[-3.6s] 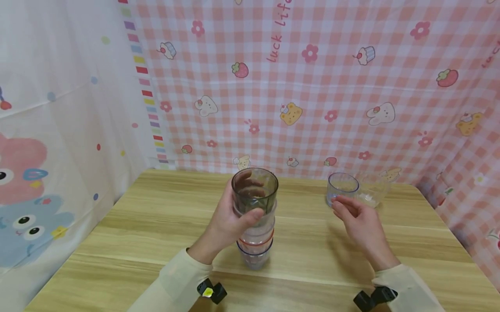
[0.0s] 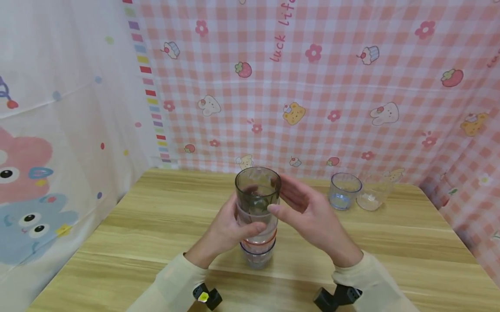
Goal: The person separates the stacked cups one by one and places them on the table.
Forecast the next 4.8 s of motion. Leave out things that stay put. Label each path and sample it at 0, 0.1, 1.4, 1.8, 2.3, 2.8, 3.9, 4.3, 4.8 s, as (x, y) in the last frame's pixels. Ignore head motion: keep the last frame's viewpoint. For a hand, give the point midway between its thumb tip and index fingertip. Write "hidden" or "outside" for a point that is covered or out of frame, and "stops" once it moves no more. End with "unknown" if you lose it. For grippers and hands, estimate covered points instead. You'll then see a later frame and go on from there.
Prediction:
smoky gray transparent cup: (258, 191) (258, 191) (258, 188) (262, 183) (271, 174) (280, 173) (310, 181) (312, 191) (313, 199)
right hand: (271, 187) (269, 186) (258, 185) (261, 178) (270, 169) (280, 167) (306, 173) (308, 182) (310, 190)

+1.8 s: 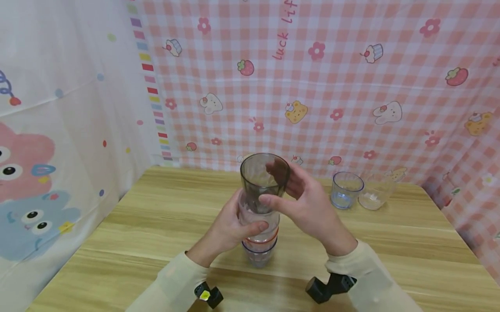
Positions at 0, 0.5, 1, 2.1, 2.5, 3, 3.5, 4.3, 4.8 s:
smoky gray transparent cup: (264, 182) (273, 173) (283, 172) (312, 180) (314, 190) (315, 198) (316, 204) (319, 208) (319, 200)
right hand: (264, 177) (272, 168) (282, 166) (308, 172) (310, 181) (312, 189) (312, 195) (316, 201) (314, 202)

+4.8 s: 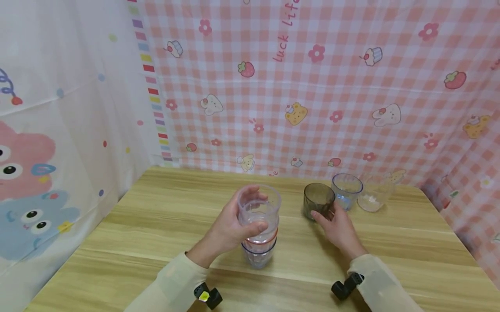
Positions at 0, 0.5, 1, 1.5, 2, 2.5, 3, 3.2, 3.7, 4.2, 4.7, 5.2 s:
smoky gray transparent cup: (318, 201) (317, 196) (316, 191) stops
left hand: (263, 201) (264, 201) (263, 202) (263, 201) (263, 201) (264, 203) (265, 206) (265, 207) (264, 210) (264, 211) (263, 214) (262, 216)
right hand: (313, 204) (312, 200) (314, 194) (316, 195) (319, 200) (323, 201) (326, 201) (326, 201) (325, 201) (327, 201) (325, 201) (321, 199)

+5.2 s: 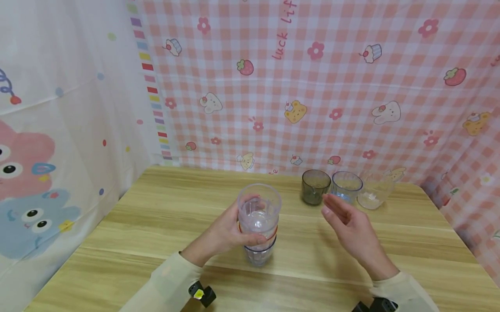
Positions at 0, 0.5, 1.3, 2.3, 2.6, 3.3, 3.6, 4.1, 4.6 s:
right hand: (320, 197) (308, 196) (286, 201) (271, 203) (268, 203) (262, 202) (259, 203) (259, 202) (261, 198)

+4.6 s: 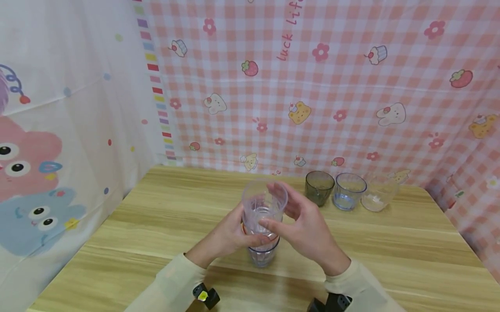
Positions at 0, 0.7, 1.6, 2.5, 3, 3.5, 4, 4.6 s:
clear faceted cup: (264, 206) (268, 200) (291, 196) (304, 200) (302, 206) (299, 212) (297, 217) (298, 217)
right hand: (265, 198) (270, 190) (290, 186) (301, 191) (299, 197) (296, 203) (296, 208) (297, 219)

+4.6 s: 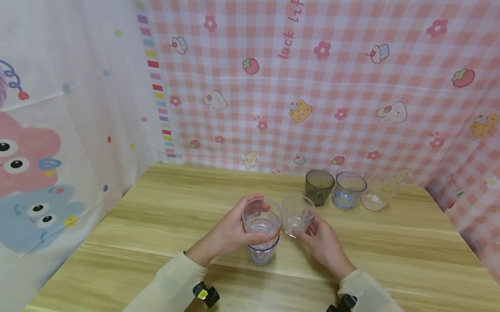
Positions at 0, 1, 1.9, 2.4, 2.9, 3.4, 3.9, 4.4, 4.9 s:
clear faceted cup: (298, 216) (292, 202) (290, 189) stops
right hand: (296, 217) (292, 201) (289, 200) (290, 198) (288, 198) (295, 200) (299, 200) (302, 203) (302, 204)

